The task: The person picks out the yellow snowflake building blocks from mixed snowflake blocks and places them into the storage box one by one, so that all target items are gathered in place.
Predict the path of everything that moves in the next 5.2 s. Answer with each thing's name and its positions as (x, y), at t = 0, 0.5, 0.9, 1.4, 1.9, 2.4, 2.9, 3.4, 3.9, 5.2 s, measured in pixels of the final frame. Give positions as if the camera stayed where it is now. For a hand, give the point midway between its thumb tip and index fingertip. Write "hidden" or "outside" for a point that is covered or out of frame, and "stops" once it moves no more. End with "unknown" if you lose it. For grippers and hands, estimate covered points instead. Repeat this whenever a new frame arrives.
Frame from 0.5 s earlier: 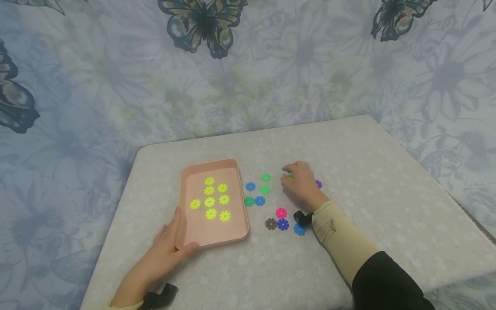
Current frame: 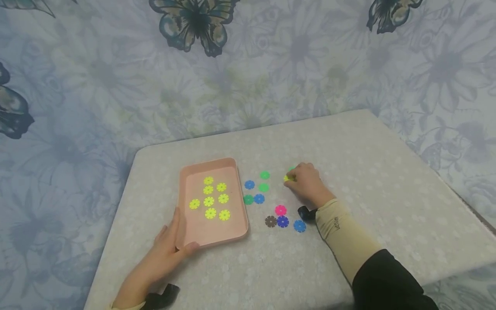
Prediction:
yellow snowflake block: (288, 179) (285, 182) (284, 183) (286, 185) (285, 185) (284, 183) (257, 168) (189, 184) (189, 191) (193, 194)
right hand: (278, 181) (276, 183) (275, 183) (277, 187) (276, 186) (277, 183) (246, 169) (179, 185) (180, 193) (179, 183)

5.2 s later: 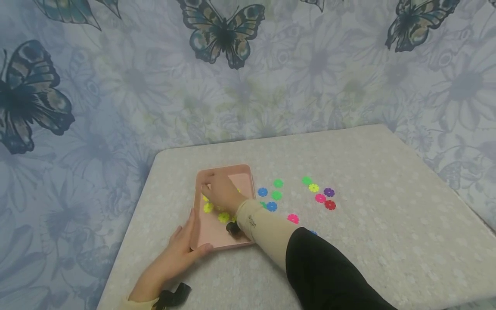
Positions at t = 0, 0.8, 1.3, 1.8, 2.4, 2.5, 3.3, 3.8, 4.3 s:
yellow snowflake block: (314, 188) (314, 188) (314, 188) (316, 185) (313, 189) (312, 190) (309, 193) (307, 195) (304, 190)
right hand: (197, 185) (295, 171) (305, 185) (308, 185) (305, 189) (304, 190) (301, 196) (299, 197) (295, 190)

